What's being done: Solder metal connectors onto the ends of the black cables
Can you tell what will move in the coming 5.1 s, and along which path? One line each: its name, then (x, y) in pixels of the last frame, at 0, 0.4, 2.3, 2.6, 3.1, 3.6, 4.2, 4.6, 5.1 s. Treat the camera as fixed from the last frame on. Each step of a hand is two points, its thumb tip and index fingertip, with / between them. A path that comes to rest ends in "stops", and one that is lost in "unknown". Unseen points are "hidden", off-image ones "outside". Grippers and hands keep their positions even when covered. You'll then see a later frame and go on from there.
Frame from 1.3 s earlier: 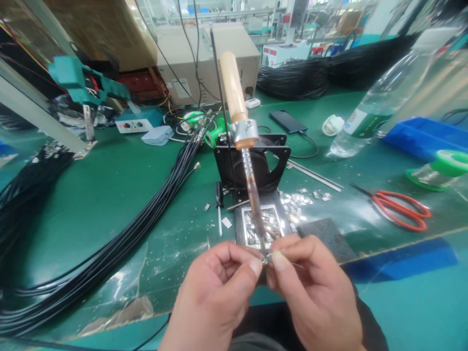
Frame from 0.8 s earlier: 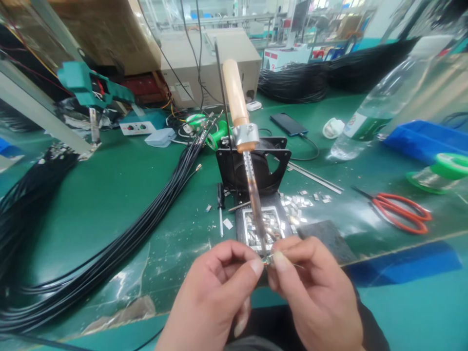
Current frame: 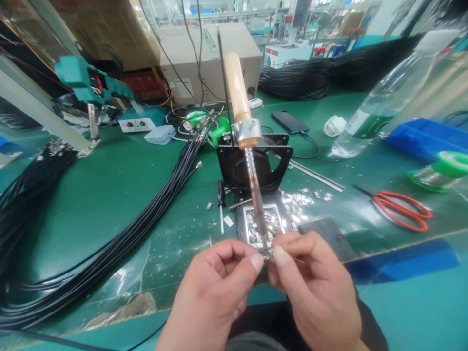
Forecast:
black cable with metal connector: (267, 255) (267, 255) (276, 296) (274, 289) (270, 277) (266, 260) stops
short piece of solder wire: (297, 259) (297, 259) (314, 305) (309, 296) (302, 279) (297, 261) stops
left hand: (269, 253)/(261, 268) (269, 250)/(261, 267) (254, 304)/(265, 309) (261, 294)/(269, 300) (257, 279)/(269, 292) (257, 267)/(268, 276) stops
right hand: (276, 250)/(284, 268) (276, 250)/(283, 269) (290, 288)/(296, 311) (287, 282)/(293, 301) (281, 270)/(284, 289) (276, 250)/(281, 270) stops

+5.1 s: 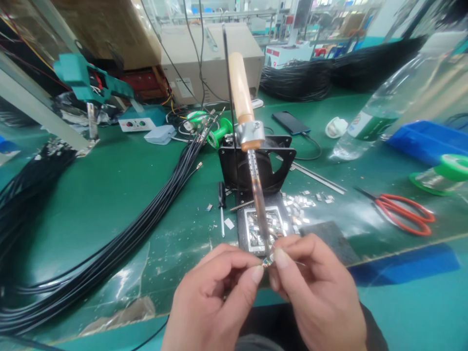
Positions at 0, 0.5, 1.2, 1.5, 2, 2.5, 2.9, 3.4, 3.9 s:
left hand: (259, 268)/(269, 280) (262, 265)/(275, 271) (259, 267)/(273, 270) (261, 268)/(274, 270) (259, 265)/(275, 268) (259, 269)/(273, 273) (259, 269)/(272, 273) (260, 264)/(274, 269) (261, 267)/(272, 274)

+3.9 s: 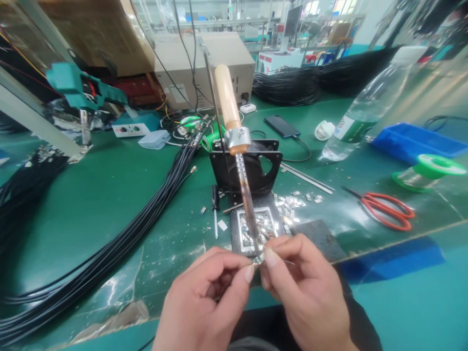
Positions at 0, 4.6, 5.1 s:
black cable with metal connector: (259, 259) (260, 270) (260, 263)
left hand: (252, 267)/(262, 273) (256, 268)/(249, 286) (257, 258)/(245, 275)

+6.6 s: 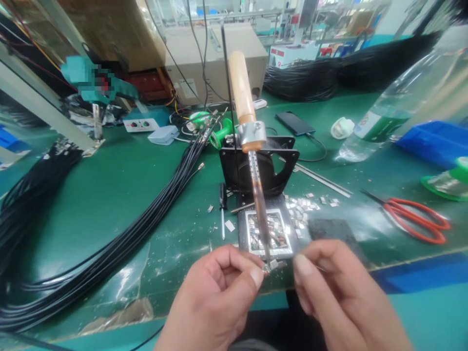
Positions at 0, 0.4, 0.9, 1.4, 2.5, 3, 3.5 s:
left hand: (266, 265)/(256, 283) (267, 265)/(257, 283) (269, 264)/(259, 283) (268, 261)/(260, 278) (266, 264)/(264, 280) stops
right hand: (294, 260)/(294, 267) (276, 255)/(272, 282) (277, 253)/(280, 288) (276, 255)/(278, 288) (277, 253)/(278, 289) (276, 254)/(277, 290) (275, 252)/(274, 288)

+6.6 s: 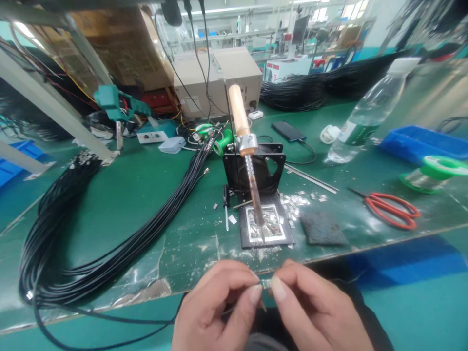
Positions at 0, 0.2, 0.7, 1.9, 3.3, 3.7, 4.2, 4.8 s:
black cable with metal connector: (265, 284) (264, 283) (263, 282) (269, 287) (271, 294) (274, 290) (271, 273) (266, 251)
left hand: (254, 285)/(262, 294) (250, 287)/(260, 291) (251, 292)/(258, 289) (258, 298)/(273, 295) (258, 288)/(268, 301) (264, 283)/(271, 296) (264, 275)/(269, 273) (264, 250)/(270, 251)
right hand: (273, 276)/(272, 307) (273, 278)/(274, 308) (268, 279)/(273, 307) (266, 270)/(281, 307) (269, 293)/(285, 327) (272, 286)/(287, 316) (272, 273)/(276, 301) (263, 254)/(268, 283)

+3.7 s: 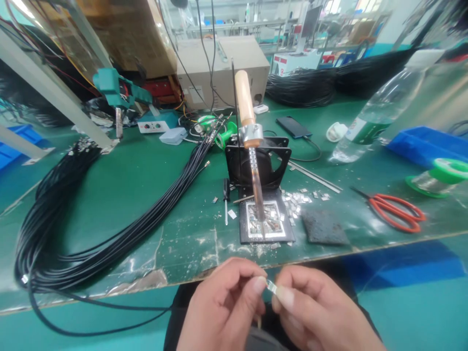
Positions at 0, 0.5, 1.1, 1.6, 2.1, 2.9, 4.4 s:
black cable with metal connector: (271, 286) (269, 268) (265, 247) (265, 245) (266, 245) (266, 246) (267, 254)
left hand: (262, 278)/(269, 292) (262, 271)/(267, 268) (263, 246)/(269, 247) (261, 243)/(268, 244) (261, 245)/(269, 244) (262, 245)/(271, 245) (259, 255)/(265, 262)
right hand: (270, 282)/(283, 312) (271, 269)/(273, 297) (262, 249)/(266, 279) (263, 246)/(269, 276) (264, 244)/(271, 275) (262, 246)/(263, 274) (273, 246)/(271, 269)

